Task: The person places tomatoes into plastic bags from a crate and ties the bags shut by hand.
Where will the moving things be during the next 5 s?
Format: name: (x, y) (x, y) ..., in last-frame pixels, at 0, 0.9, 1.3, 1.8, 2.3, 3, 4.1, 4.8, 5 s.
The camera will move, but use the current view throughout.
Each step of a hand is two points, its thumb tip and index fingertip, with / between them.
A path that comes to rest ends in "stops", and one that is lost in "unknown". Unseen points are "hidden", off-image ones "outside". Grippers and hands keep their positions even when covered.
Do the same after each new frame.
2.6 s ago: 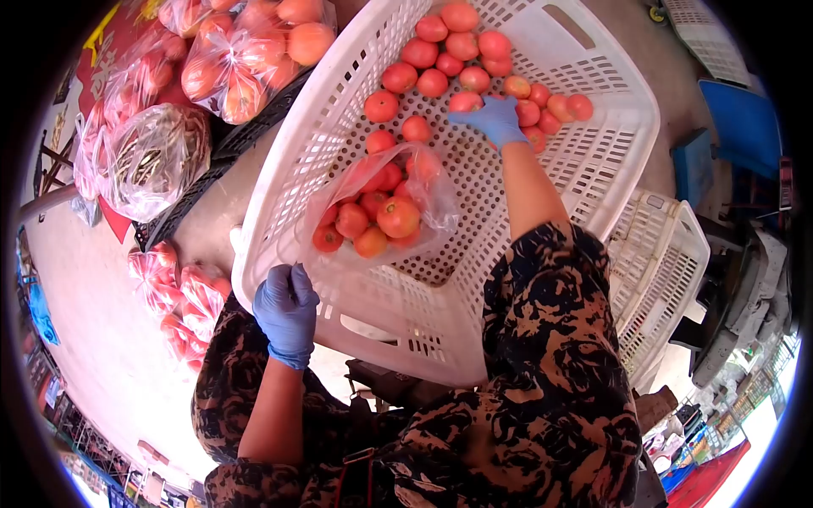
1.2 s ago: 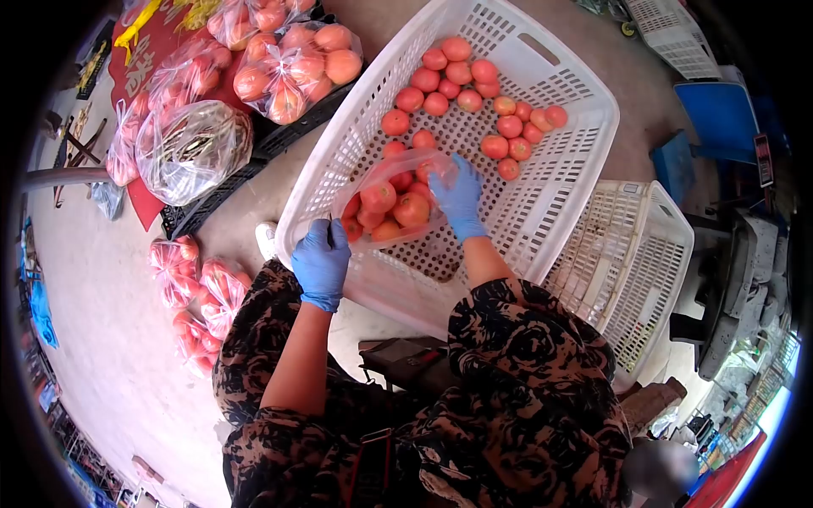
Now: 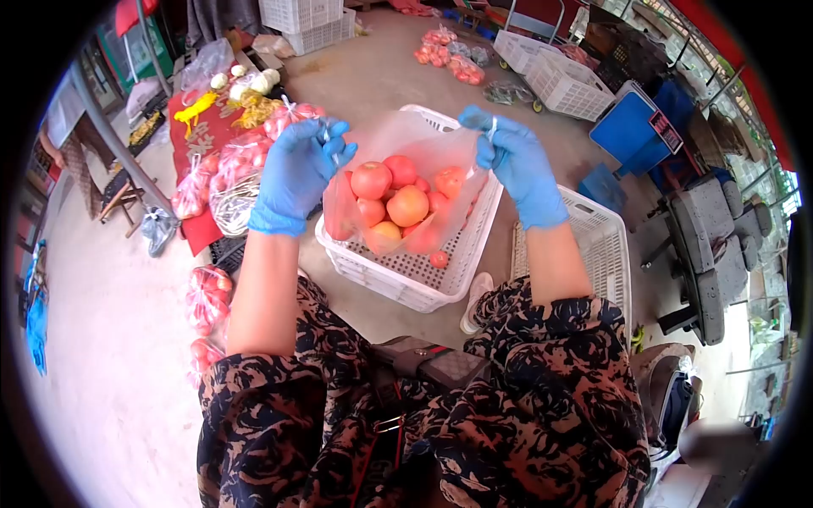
clear plastic bag of tomatoes: (398, 197) (474, 351) (457, 339) (445, 320) (439, 304) (393, 330) (343, 316) (345, 295) (346, 287)
left hand: (308, 128)/(322, 124) (389, 349)/(427, 321) (357, 354)/(389, 332) (356, 285)/(378, 277) (337, 307)/(359, 294) (301, 298)/(309, 308) (311, 288)/(315, 292) (310, 275)/(312, 281) (310, 272)/(312, 279)
right hand: (491, 132)/(471, 115) (527, 302)/(505, 298) (527, 323)/(505, 317) (524, 282)/(511, 278) (518, 285)/(508, 282) (450, 306)/(442, 310) (364, 314)/(371, 325) (364, 325)/(371, 328) (370, 319)/(378, 321)

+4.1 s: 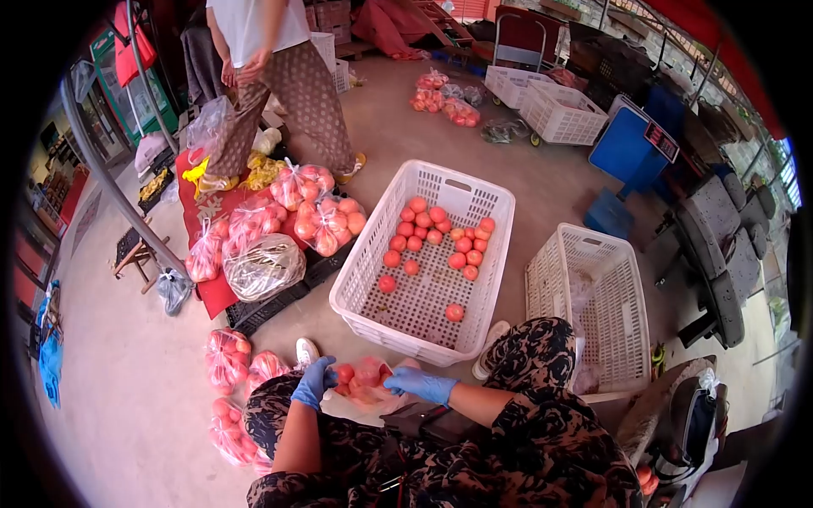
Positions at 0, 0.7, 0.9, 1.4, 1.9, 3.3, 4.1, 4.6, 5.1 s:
clear plastic bag of tomatoes: (363, 385) (364, 362) (365, 355) (360, 342) (359, 337) (361, 361) (352, 341) stops
red tomato: (455, 312) (455, 312) (455, 312) (452, 310) (432, 308) (420, 285) (441, 340) stops
red tomato: (398, 243) (398, 243) (398, 243) (398, 243) (398, 243) (398, 243) (398, 243) (395, 248) (416, 273)
small red tomato: (412, 267) (412, 267) (412, 267) (412, 267) (412, 267) (412, 267) (414, 272) (426, 307) (426, 307)
left hand: (330, 359)/(335, 361) (328, 344)/(330, 349) (328, 342)/(331, 348) (335, 337)/(336, 342) (341, 331)/(342, 338) (351, 354)/(344, 361) (373, 354)/(359, 352) (371, 349)/(358, 346) (329, 332)/(334, 342)
right hand: (384, 383)/(391, 392) (385, 390)/(392, 392) (391, 385)/(399, 386) (449, 301)/(458, 295) (429, 299)/(429, 305) (418, 280)/(415, 280) (393, 254)/(396, 247) (391, 251)/(400, 238) (421, 269)/(415, 274)

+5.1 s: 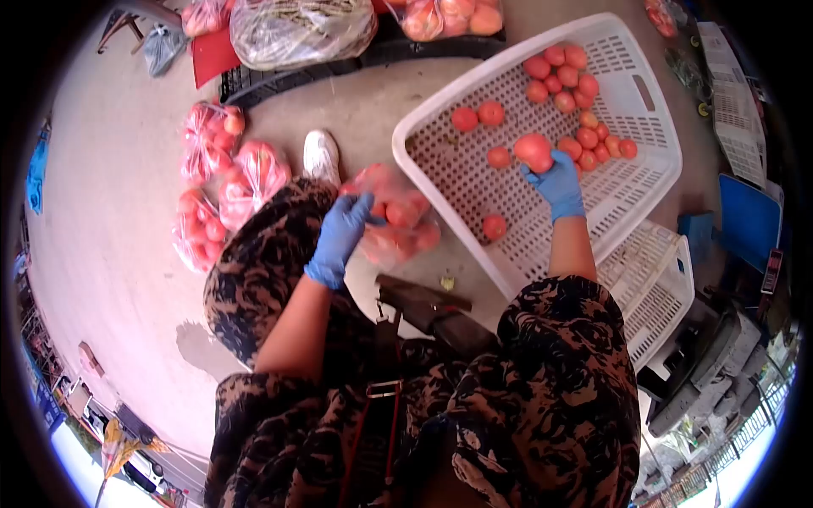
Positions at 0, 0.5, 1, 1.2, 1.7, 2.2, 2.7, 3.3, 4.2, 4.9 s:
clear plastic bag of tomatoes: (391, 216) (376, 245) (384, 246) (384, 263) (367, 291) (378, 270) (399, 251) (404, 244) stops
red tomato: (533, 151) (377, 222) hidden hidden hidden hidden hidden hidden hidden hidden
left hand: (368, 195)/(369, 201) (341, 184)/(359, 200) (346, 189)/(358, 205) (361, 200)/(360, 212) (368, 257)/(363, 242) (393, 243)/(393, 238) (386, 233)/(383, 237) (404, 267)/(390, 260) (379, 226)/(378, 235) (389, 256)/(401, 238)
right hand: (548, 158)/(532, 151) (382, 207)/(375, 210) (402, 293)/(417, 287) (417, 305)/(431, 301) (417, 291)/(436, 297) (419, 275)/(426, 277) (420, 273)/(417, 276) (399, 285)/(393, 284) (440, 238)/(432, 248) (398, 252)/(396, 260)

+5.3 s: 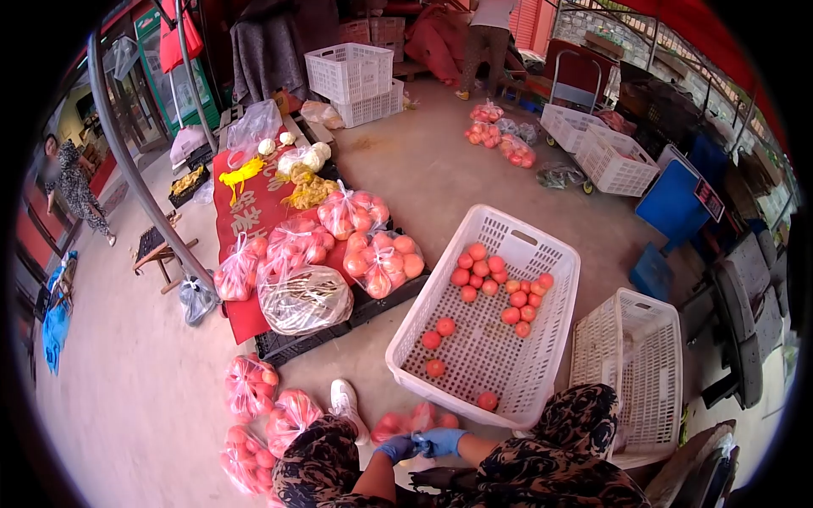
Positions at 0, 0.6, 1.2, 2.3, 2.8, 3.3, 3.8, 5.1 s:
clear plastic bag of tomatoes: (415, 427) (413, 425) (400, 430) outside hidden outside outside outside
left hand: (418, 441)/(424, 433) (419, 437)/(419, 435) (414, 420)/(416, 422) (361, 499)/outside unknown
right hand: (412, 435)/(412, 440) (409, 431)/(408, 438) (418, 416)/(415, 421) (512, 429)/(506, 427) (508, 437)/(505, 438) (503, 444)/(504, 445) (508, 442)/(512, 441) (427, 417)/(416, 380)

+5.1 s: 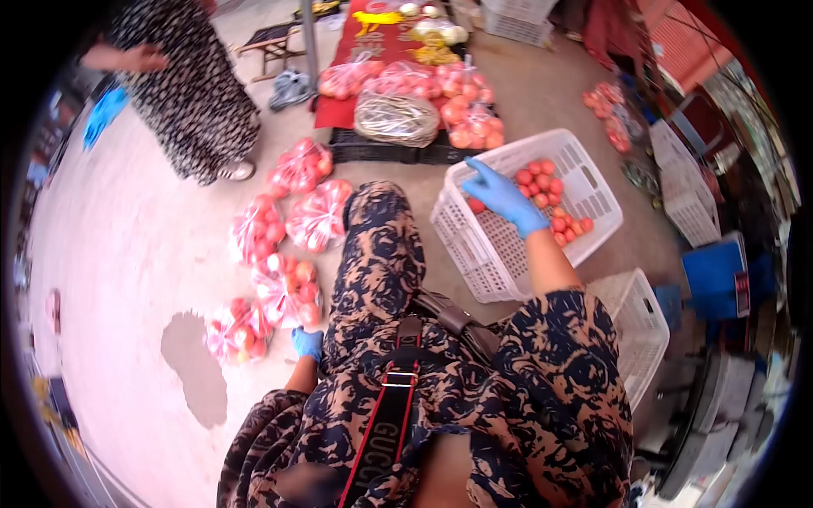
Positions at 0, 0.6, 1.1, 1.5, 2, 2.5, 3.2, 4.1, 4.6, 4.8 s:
left hand: (319, 332)/(303, 326) (336, 324)/(329, 324) (332, 321)/(329, 321) (332, 296)/(287, 289) (322, 309)/(277, 307) (339, 313)/(342, 308) (304, 214)/(285, 192) (496, 127)/(494, 108) (467, 209)/(467, 194) (468, 230)/(469, 215)
right hand: (465, 185)/(470, 163) (570, 255)/(559, 254) (615, 267)/(606, 258) (610, 258)/(599, 252) (607, 257)/(596, 251) (608, 260)/(596, 252) (609, 258)/(597, 251) (599, 251)/(589, 249) stops

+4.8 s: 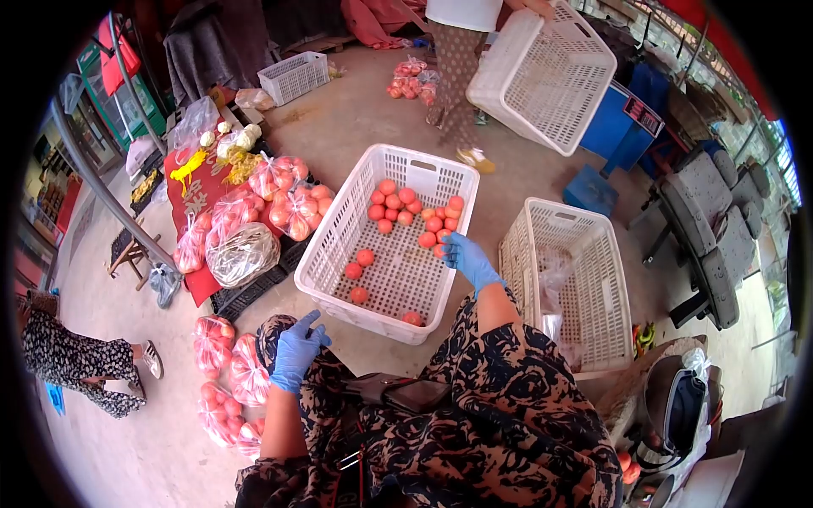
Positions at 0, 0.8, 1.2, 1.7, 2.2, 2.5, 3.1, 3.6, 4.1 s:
empty clear plastic bag: (551, 323) (551, 323) (551, 323) (551, 323) (551, 323) (551, 321) (551, 317) (564, 319) (574, 310)
left hand: (321, 328)/(317, 314) (333, 336)/(329, 324) (326, 332)/(325, 324) (333, 330)/(333, 323) (362, 335)/(363, 318) (392, 339)/(391, 322) (361, 342)/(356, 328) (361, 339)/(356, 321) (339, 347)/(334, 332)
right hand: (454, 233)/(445, 242) (444, 240)/(441, 249) (391, 332)/(389, 322) (417, 334)/(413, 330) (522, 292)/(524, 280) (566, 300)/(569, 296) (543, 336)/(547, 341) (565, 331)/(563, 338) (567, 305)/(556, 312)

